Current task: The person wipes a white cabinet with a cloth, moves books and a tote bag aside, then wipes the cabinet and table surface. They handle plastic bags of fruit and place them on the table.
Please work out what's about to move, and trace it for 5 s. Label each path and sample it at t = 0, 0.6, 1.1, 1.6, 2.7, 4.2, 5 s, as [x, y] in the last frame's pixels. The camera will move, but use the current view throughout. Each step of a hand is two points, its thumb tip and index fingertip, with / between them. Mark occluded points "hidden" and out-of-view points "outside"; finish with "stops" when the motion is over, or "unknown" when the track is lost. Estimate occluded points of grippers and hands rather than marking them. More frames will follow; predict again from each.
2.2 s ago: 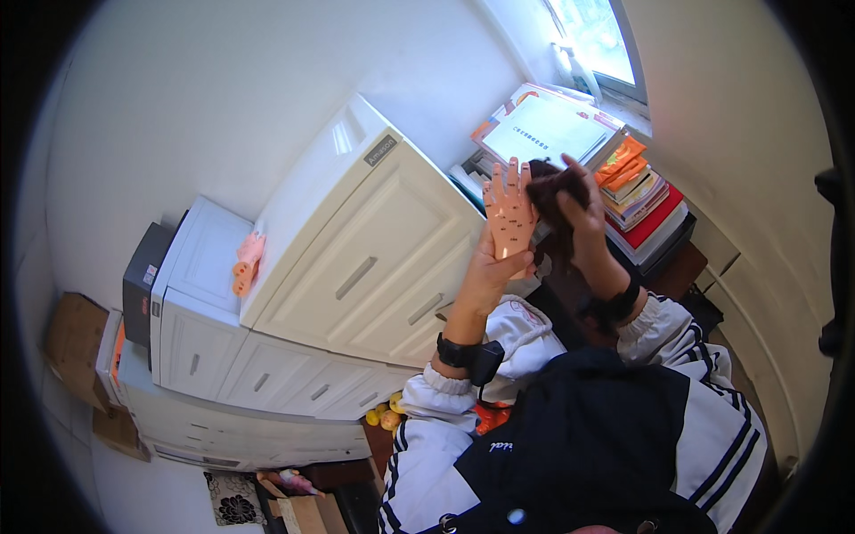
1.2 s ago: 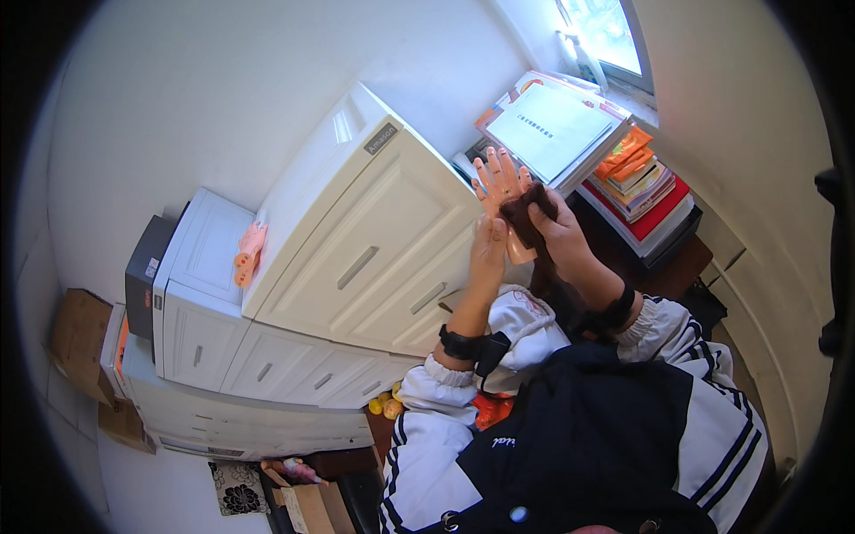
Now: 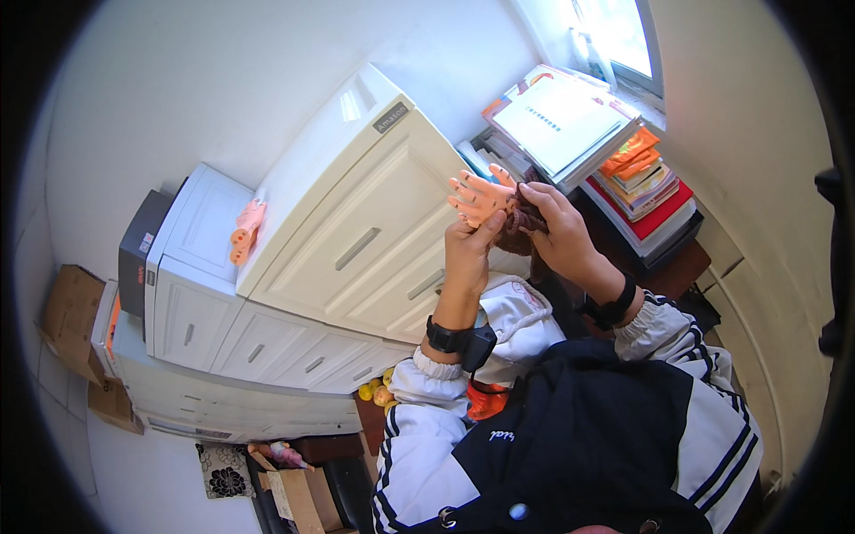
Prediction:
pink acupuncture hand model: [486, 199] [502, 194] [509, 197] [519, 184] [238, 227] stops
dark brown cloth: [525, 219] [556, 236] [552, 221] [552, 228] [604, 230] [592, 286] hidden
white paper booklet with a printed title: [556, 119] [556, 119] [556, 119] [556, 119] [556, 119] [556, 119] [550, 137]
left hand: [496, 212]/[500, 205] [493, 201]/[494, 188] [520, 210]/[515, 200] [534, 215]/[505, 187] [227, 208]/[228, 218] [542, 169]/[522, 172] [536, 159]/[532, 171]
right hand: [528, 228]/[524, 191] [560, 199]/[540, 194] [546, 199]/[543, 193] [540, 202]/[537, 199] [607, 197]/[606, 191] [579, 276]/[579, 276] [616, 93]/[616, 99]

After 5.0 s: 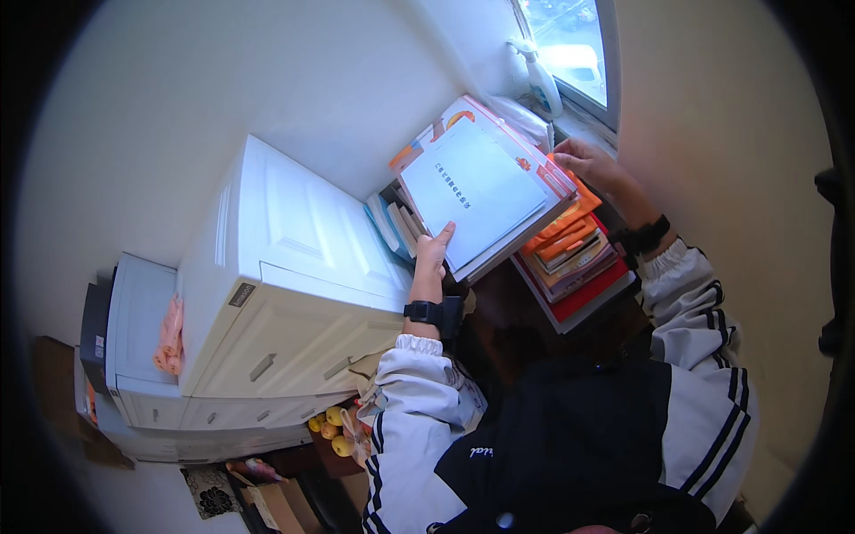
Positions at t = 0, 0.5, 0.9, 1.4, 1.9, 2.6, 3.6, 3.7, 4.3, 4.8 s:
white paper booklet with a printed title: [469, 188] [458, 193] [450, 167] [514, 353] [496, 329] stops
stack of large acupoint chart books: [493, 186] [493, 186] [493, 186] [493, 186] [479, 188] [479, 185] [488, 202] [488, 204] [542, 302] [550, 355]
left hand: [449, 221]/[448, 228] [421, 226]/[421, 237] [418, 210]/[425, 208] [460, 344]/[462, 347] [448, 332]/[441, 337] [498, 177]/[537, 131] [481, 168]/[513, 139] [481, 170]/[514, 139] [513, 262]/[526, 212] [508, 332]/[508, 309]
right hand: [548, 153]/[550, 152] [540, 175]/[547, 178] [578, 155]/[576, 171] [610, 196]/[606, 201] [518, 221]/[515, 220] [507, 212]/[519, 200] [506, 222]/[527, 188] [509, 225]/[531, 189] [570, 310]/[569, 259] [543, 357]/[547, 328]

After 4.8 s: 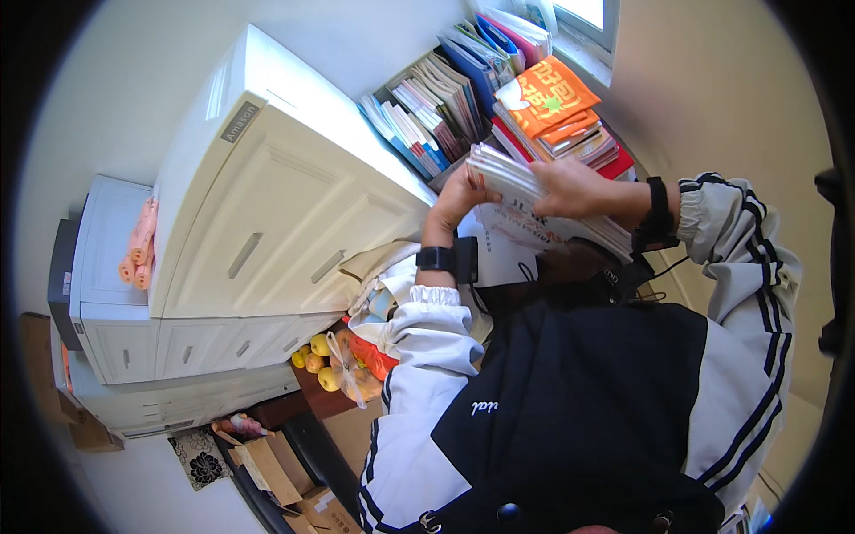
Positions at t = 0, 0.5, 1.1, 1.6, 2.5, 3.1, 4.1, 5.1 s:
stack of large acupoint chart books: [545, 210] [533, 209] [525, 207] [524, 208] [511, 170] [511, 136] [167, 148] [147, 162]
left hand: [500, 195]/[499, 172] [485, 201]/[487, 182] [474, 220]/[474, 186] [481, 225]/[480, 210] [458, 61]/[473, 85] [510, 346]/[491, 252] [113, 280]/[124, 246] [150, 261]/[155, 236]
right hand: [538, 206]/[540, 183] [607, 210]/[572, 182] [560, 255]/[584, 205] [560, 254]/[558, 233] [575, 135]/[552, 131] [569, 138]/[543, 125] [226, 30]/[233, 41] [253, 106]/[243, 62]

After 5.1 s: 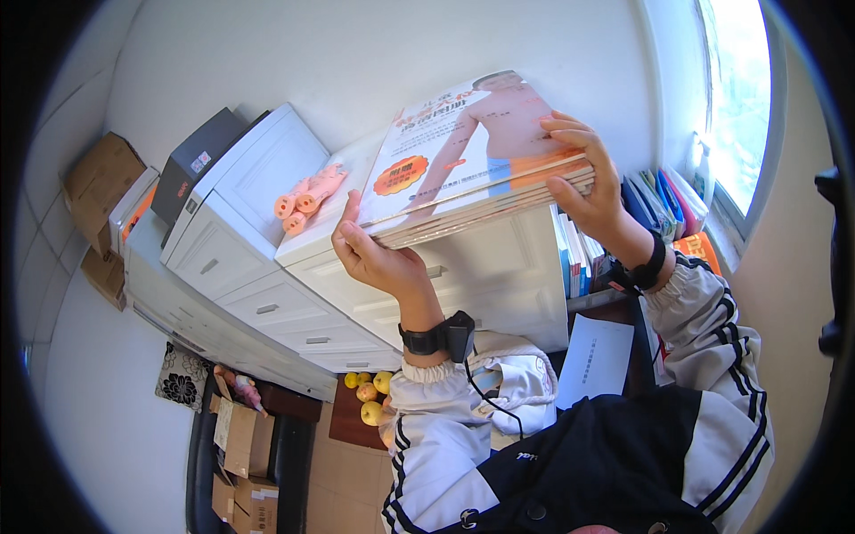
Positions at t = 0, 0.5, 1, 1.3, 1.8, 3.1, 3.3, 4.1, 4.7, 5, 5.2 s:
stack of large acupoint chart books: [461, 156] [454, 144] [449, 136] [439, 138] [439, 140] [445, 135] [447, 133] stops
left hand: [338, 227]/[355, 208] [330, 205]/[345, 195] [322, 188]/[331, 189] [318, 180]/[325, 179] [318, 184]/[330, 184] [356, 152]/[356, 152] [335, 143]/[356, 153] [394, 206]/[361, 176] [393, 200]/[367, 178] stops
right hand: [541, 177]/[552, 135] [501, 177]/[521, 142] [479, 186]/[496, 128] [476, 163]/[502, 124] [485, 173]/[502, 128] [509, 74]/[510, 78] [522, 90]/[517, 84] [500, 169]/[531, 112] [508, 155]/[527, 111] stops

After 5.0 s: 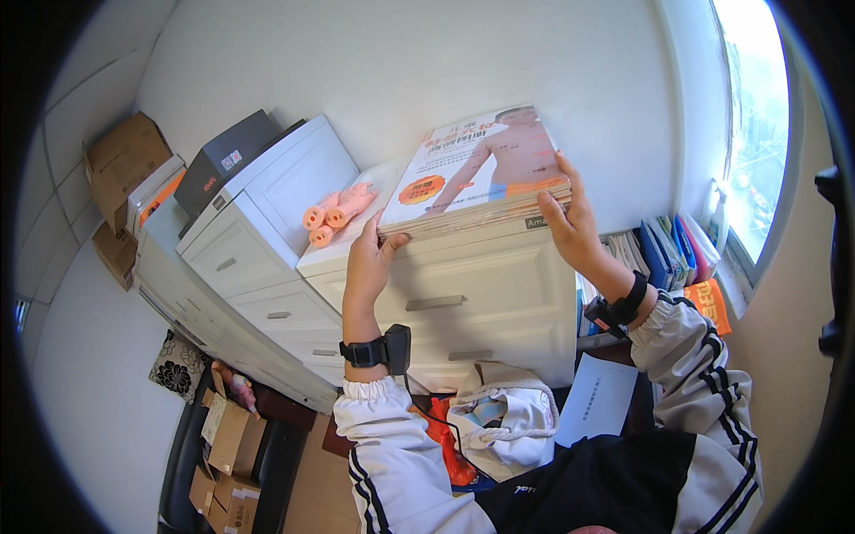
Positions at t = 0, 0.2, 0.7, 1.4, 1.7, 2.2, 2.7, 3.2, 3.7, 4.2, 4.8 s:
white paper booklet with a printed title: [597, 399] [597, 399] [597, 399] [594, 403] [588, 406] [590, 397] [677, 304] [680, 338] [694, 216] [656, 167] [632, 177]
stack of large acupoint chart books: [477, 168] [476, 169] [475, 172] [475, 172] [475, 172] [475, 172] [475, 172] [475, 172] [475, 172] [469, 163] [469, 140]
left hand: [409, 232]/[387, 211] [409, 232]/[386, 210] [464, 296]/[446, 274] [590, 385]/[586, 392] [570, 405]/[567, 409] [568, 401]/[562, 403] [637, 309]/[637, 304] [659, 305]/[661, 300] [599, 230]/[578, 186] [522, 193]/[499, 157] [512, 130]/[473, 120]
right hand: [540, 196]/[557, 157] [537, 199]/[554, 155] [610, 258]/[612, 243] [621, 407]/[621, 414] [611, 418]/[611, 425] [607, 413]/[602, 410] [700, 343]/[692, 337] [701, 337]/[696, 330] [711, 264]/[706, 257] [694, 202]/[697, 204] [700, 188]/[705, 195]

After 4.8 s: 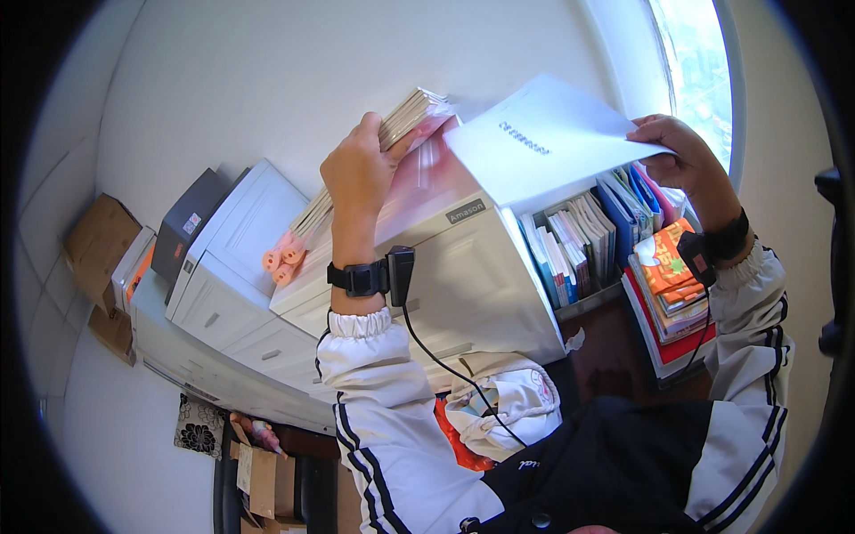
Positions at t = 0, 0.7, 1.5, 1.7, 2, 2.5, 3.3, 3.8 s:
white paper booklet with a printed title: [545, 140] [440, 167] [454, 157] [466, 153] [471, 152] [465, 148] [452, 159] hidden
stack of large acupoint chart books: [386, 151] [390, 159] [399, 163] [404, 162] [410, 166] [419, 162] [413, 160] [417, 171]
left hand: [417, 131]/[380, 132] [430, 147]/[394, 146] [437, 166]/[404, 152] [444, 183]/[415, 162] [446, 196]/[423, 168] [456, 202]/[425, 162] [454, 195]/[421, 170] [458, 188]/[428, 163]
right hand: [634, 130]/[641, 135] [460, 144]/[471, 152] [467, 148]/[468, 153] [468, 148]/[467, 155] [469, 149]/[466, 157] [459, 141]/[459, 146] [458, 138]/[458, 138] [472, 137]/[470, 147]

